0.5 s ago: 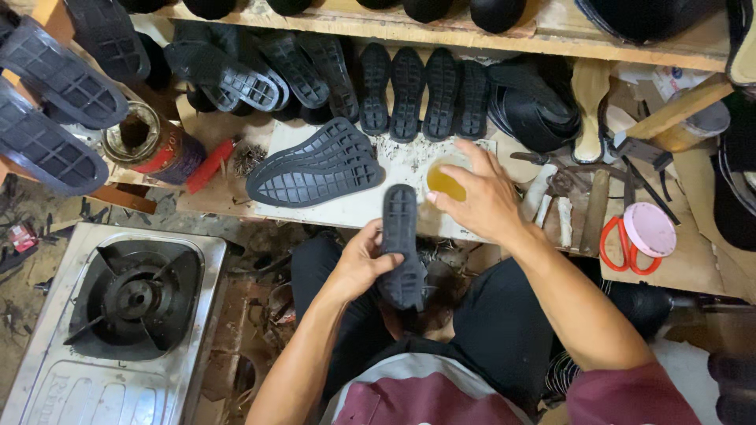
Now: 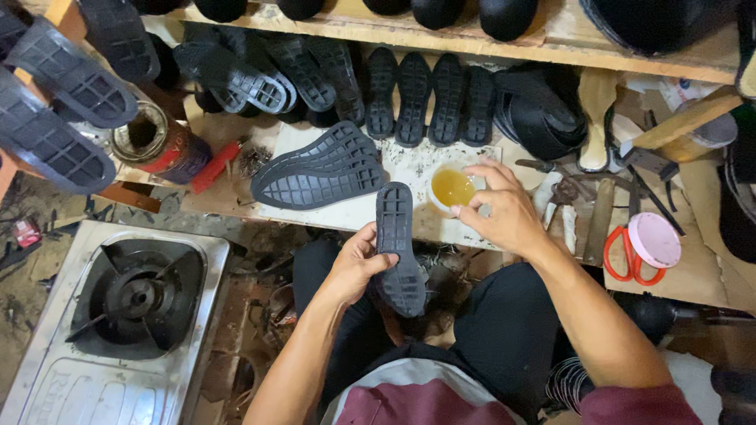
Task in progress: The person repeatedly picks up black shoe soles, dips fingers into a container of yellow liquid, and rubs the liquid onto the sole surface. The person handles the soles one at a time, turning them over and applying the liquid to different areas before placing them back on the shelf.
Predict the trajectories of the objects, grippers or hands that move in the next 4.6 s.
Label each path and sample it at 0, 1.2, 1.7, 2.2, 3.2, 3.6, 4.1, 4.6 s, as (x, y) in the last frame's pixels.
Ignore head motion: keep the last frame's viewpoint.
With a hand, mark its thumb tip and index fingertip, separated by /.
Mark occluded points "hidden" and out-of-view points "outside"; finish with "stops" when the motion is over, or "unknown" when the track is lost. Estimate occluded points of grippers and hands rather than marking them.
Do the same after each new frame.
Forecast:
black rubber shoe sole: (398, 249) (401, 238) (395, 240) (397, 242) (393, 214) (389, 204) (387, 282) (373, 275)
left hand: (397, 259)/(401, 228) (403, 264)/(398, 217) (393, 269)/(399, 225) (394, 267)/(405, 226) (401, 237)/(395, 194) (413, 251)/(396, 205) (346, 250)/(409, 242) (320, 256)/(388, 227)
right hand: (454, 214)/(464, 206) (442, 243)/(441, 214) (458, 222)/(465, 213) (443, 257)/(421, 252) (443, 249)/(420, 242) (433, 253)/(436, 208) (439, 231)/(429, 197) (456, 217)/(467, 209)

